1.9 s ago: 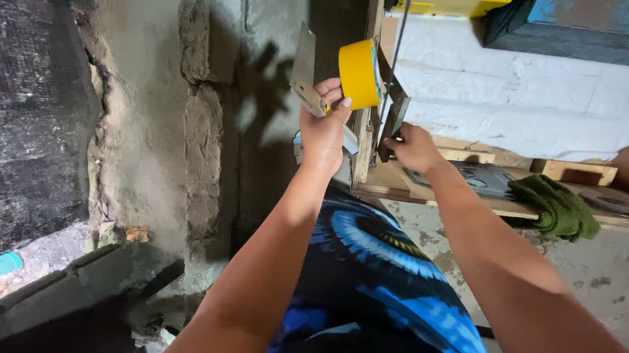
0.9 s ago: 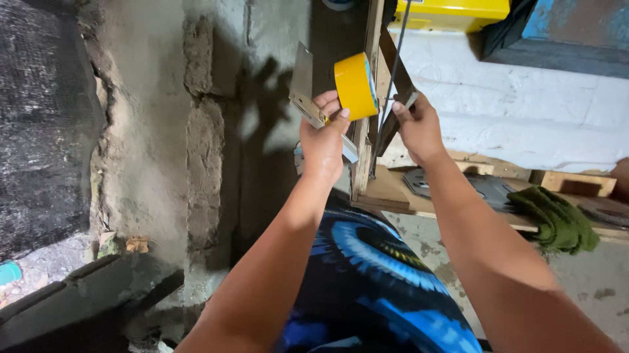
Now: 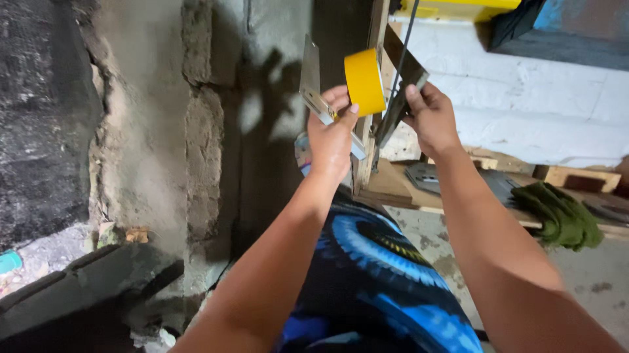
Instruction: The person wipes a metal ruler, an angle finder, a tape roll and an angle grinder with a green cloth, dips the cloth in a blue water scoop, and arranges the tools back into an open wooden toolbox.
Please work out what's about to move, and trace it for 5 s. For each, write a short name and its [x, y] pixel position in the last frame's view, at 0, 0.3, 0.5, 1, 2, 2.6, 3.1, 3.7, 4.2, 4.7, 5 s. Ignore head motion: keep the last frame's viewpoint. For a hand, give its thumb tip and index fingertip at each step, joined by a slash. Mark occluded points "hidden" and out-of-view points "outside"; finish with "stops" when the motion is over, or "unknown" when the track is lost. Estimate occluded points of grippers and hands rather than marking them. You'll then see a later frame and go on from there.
yellow tape roll: [365, 82] [363, 79] [364, 80] [370, 75] [370, 78] [373, 79] [374, 77] [378, 68] [369, 61] [378, 36] [442, 40]
silver metal try square ruler: [313, 92] [311, 91] [310, 91] [316, 87] [316, 88] [320, 87] [320, 89] [320, 82] [313, 76] [322, 75] [409, 64]
dark metal angle square: [410, 80] [412, 88] [413, 89] [401, 95] [401, 96] [413, 111] [400, 88] [386, 127] [388, 120] hidden hidden
left hand: [358, 108]/[348, 88] [355, 105]/[347, 86] [355, 105]/[347, 87] [361, 102]/[351, 83] [361, 106]/[352, 88] [364, 105]/[354, 87] [365, 106]/[355, 88] [369, 98]/[361, 79] [361, 92]/[351, 75] [371, 78]/[360, 56] [427, 92]/[441, 50]
right hand: [411, 89]/[403, 87] [408, 98]/[405, 92] [410, 99]/[406, 91] [399, 122]/[384, 119] [385, 123]/[396, 110] [392, 140]/[406, 126] [393, 112]/[401, 87] [379, 114]/[376, 101] [387, 124]/[385, 106] [448, 79]/[443, 67] [427, 109]/[468, 55]

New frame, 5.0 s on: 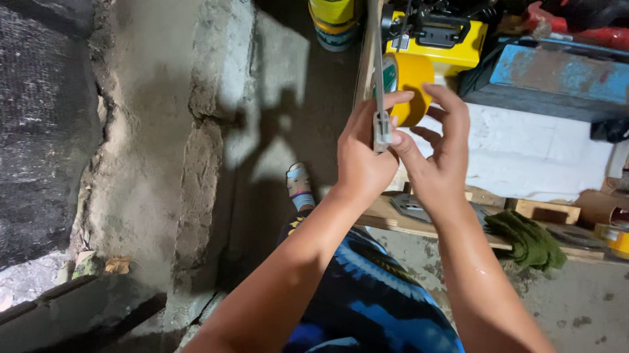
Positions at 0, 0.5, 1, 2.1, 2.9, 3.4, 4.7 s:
yellow tape roll: [405, 86] [458, 114] [427, 140] [392, 103] [391, 96] [399, 95] [388, 131]
silver metal try square ruler: [380, 103] [455, 99] [500, 128] [373, 101] hidden hidden [382, 102]
left hand: [396, 125]/[404, 93] [453, 172]/[453, 129] [442, 173]/[429, 127] [379, 144]/[381, 128] [381, 142]/[383, 126] [389, 141]/[389, 126] [382, 153]/[375, 130]
right hand: [395, 137]/[424, 97] [458, 150]/[463, 130] [533, 175]/[522, 159] [385, 141]/[393, 129] [389, 121]/[384, 113] [379, 103]/[378, 93] [381, 152]/[375, 147]

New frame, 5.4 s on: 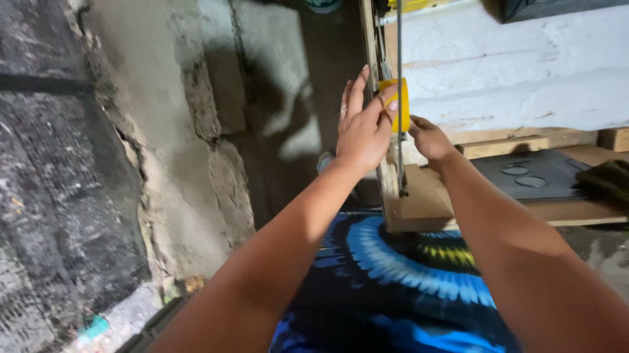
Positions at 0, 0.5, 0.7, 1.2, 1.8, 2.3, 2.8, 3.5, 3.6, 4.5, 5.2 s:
yellow tape roll: [395, 105] [401, 112] [402, 114] [394, 118] [404, 98] [404, 98] [404, 98] [404, 98] [404, 98] hidden hidden
green cloth: [605, 186] [605, 186] [605, 186] [605, 186] [605, 186] [597, 186] outside outside outside outside outside
left hand: [393, 106]/[397, 86] [398, 103]/[401, 74] [397, 101]/[401, 75] [378, 86]/[371, 46] [487, 123]/[475, 69] [596, 171]/[621, 125] outside outside outside outside outside
right hand: [407, 125]/[406, 117] [393, 131]/[393, 120] [393, 123]/[391, 117] [403, 135]/[404, 107] [499, 153]/[505, 136] [608, 194]/outside outside outside outside outside unknown

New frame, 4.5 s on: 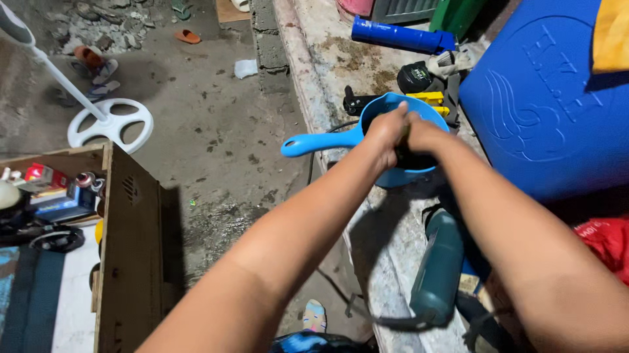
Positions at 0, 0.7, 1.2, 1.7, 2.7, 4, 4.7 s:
green cloth: [405, 152] [389, 108] hidden hidden [378, 129] [408, 92] [399, 103]
left hand: [408, 100]/[418, 116] [389, 101]/[401, 100] [373, 116]/[380, 121] [388, 101]/[402, 102] [365, 118]/[374, 125] [399, 75]/[407, 74] [408, 77]/[401, 77]
right hand: [402, 149]/[406, 139] [383, 87]/[393, 104] [377, 125]/[386, 132] [385, 79]/[392, 99] [381, 101]/[389, 117] [391, 116]/[399, 99] [428, 93]/[407, 99]

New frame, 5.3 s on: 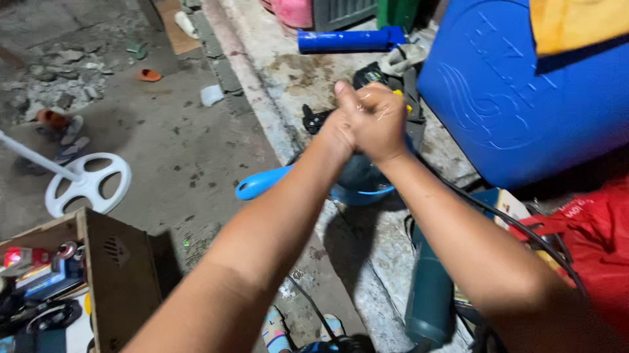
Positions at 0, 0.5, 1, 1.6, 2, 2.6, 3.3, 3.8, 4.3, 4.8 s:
green cloth: [366, 119] [364, 123] [360, 114] [356, 105] [412, 99] [500, 164] [501, 181] [464, 189] [459, 100] [309, 59]
teal angle grinder: [430, 279] [430, 279] [430, 279] [430, 279] [430, 279] [406, 233] [400, 241] hidden hidden outside
left hand: [377, 84]/[390, 86] [388, 112]/[396, 119] [392, 106]/[397, 104] [371, 93]/[368, 88] [392, 37]/[395, 63] [436, 260]/[400, 234] [409, 222]/[407, 226] [403, 208]/[403, 189] [256, 171]/[271, 146] [141, 244]/[168, 202]
right hand: [341, 85]/[351, 112] [326, 161]/[332, 161] [322, 150]/[313, 135] [344, 158]/[338, 146] [398, 115]/[423, 89] [532, 163]/[522, 131] [531, 181]/[513, 148] [483, 184]/[486, 174] [484, 89]/[474, 65] [329, 55]/outside

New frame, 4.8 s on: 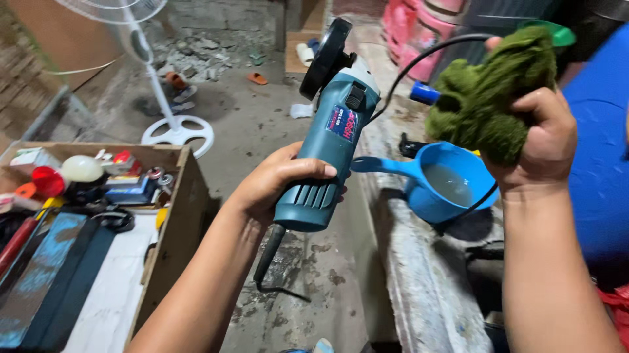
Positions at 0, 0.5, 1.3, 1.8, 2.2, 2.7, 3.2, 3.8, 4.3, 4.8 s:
green cloth: [493, 96] [318, 142] [256, 155] [206, 195] [235, 161] [276, 179] [225, 229] [207, 192] [210, 207] [272, 200]
teal angle grinder: [330, 135] [193, 186] [127, 258] [103, 280] [85, 286] [89, 287] [83, 276] [67, 301] [91, 307] [84, 291]
left hand: [329, 171]/[339, 158] [245, 215]/[264, 186] [215, 281]/[221, 248] [211, 285]/[215, 258] [215, 298]/[222, 264] [206, 304]/[215, 268] [180, 289]/[189, 264] [203, 304]/[211, 273] [210, 307]/[216, 286] [195, 313]/[200, 276]
right hand: [515, 96]/[514, 36] [333, 131]/[326, 105] [256, 155]/[268, 157] [194, 214]/[214, 191] [227, 173]/[244, 163] [284, 138]/[292, 162] [240, 197]/[220, 191] [212, 202]/[209, 179] [212, 197]/[225, 178] [285, 167]/[266, 167]

